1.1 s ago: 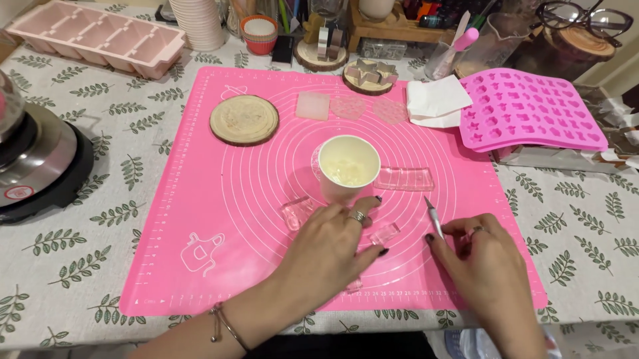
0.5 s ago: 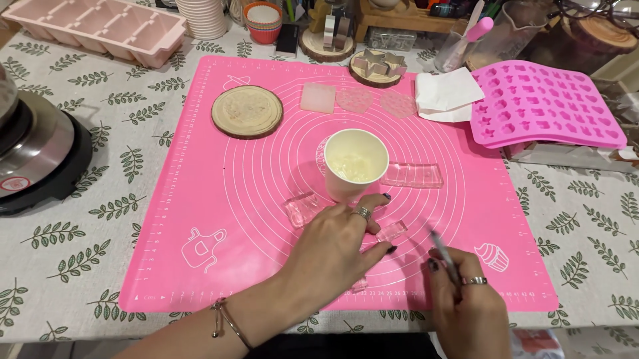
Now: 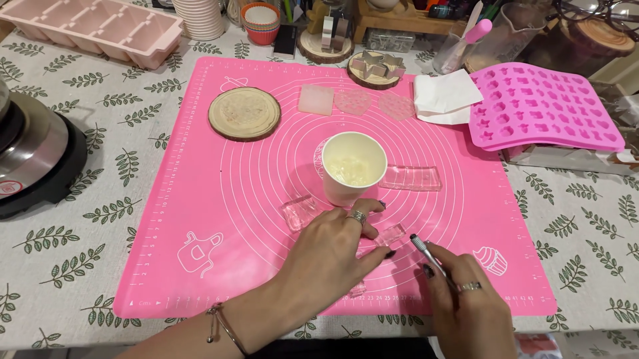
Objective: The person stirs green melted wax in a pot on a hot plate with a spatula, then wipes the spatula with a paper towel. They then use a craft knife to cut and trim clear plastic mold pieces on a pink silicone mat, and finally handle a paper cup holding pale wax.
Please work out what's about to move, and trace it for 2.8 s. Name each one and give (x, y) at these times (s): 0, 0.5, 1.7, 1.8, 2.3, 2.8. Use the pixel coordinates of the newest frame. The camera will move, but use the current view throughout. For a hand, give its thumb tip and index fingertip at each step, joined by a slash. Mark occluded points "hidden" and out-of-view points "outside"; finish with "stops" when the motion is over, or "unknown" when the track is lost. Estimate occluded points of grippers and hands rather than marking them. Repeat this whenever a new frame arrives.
silver craft knife: (432, 260) (421, 267) (416, 270) (417, 269) (466, 242) (442, 217)
left hand: (384, 252)/(378, 208) (386, 250)/(374, 214) (384, 244)/(378, 206) (382, 241)/(377, 204) (389, 255)/(379, 194) (378, 253)/(379, 190)
right hand: (429, 271)/(434, 252) (418, 272)/(424, 262) (410, 272)/(418, 260) (412, 273)/(419, 260) (464, 258)/(467, 241) (416, 242)/(414, 221)

